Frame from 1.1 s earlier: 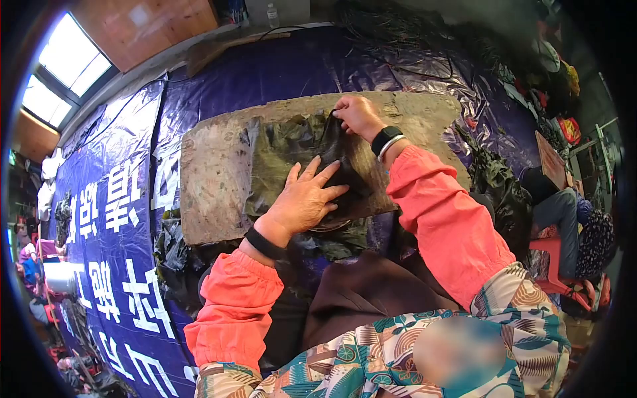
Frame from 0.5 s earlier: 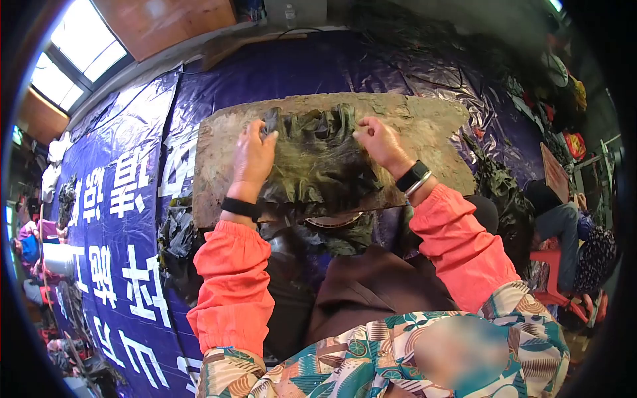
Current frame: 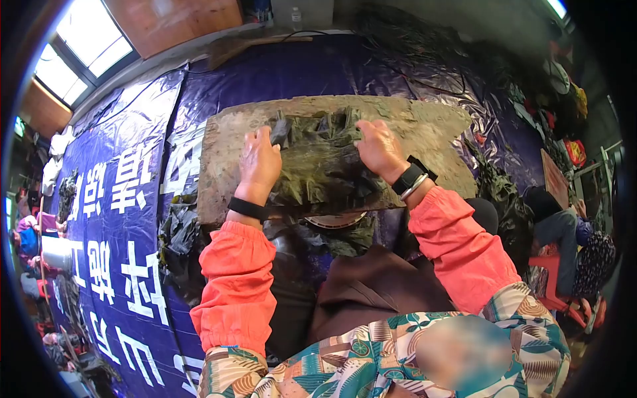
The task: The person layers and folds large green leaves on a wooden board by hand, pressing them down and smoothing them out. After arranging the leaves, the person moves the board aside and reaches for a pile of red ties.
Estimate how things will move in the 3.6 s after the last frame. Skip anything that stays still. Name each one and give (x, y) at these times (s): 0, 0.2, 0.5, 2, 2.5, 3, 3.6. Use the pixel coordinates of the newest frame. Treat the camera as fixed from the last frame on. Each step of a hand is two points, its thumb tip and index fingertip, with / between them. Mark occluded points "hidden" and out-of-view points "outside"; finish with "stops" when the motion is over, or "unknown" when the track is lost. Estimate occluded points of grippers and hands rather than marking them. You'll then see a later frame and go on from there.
left hand: (275, 147)/(270, 133) (305, 157)/(303, 129) (317, 172)/(305, 143) (314, 180)/(303, 141) (306, 187)/(306, 148) (334, 185)/(332, 144) (440, 248)/(445, 206)
right hand: (358, 144)/(359, 126) (335, 152)/(331, 128) (325, 166)/(330, 135) (329, 173)/(328, 141) (334, 178)/(334, 144) (496, 251)/(495, 247) (438, 285)/(446, 279)

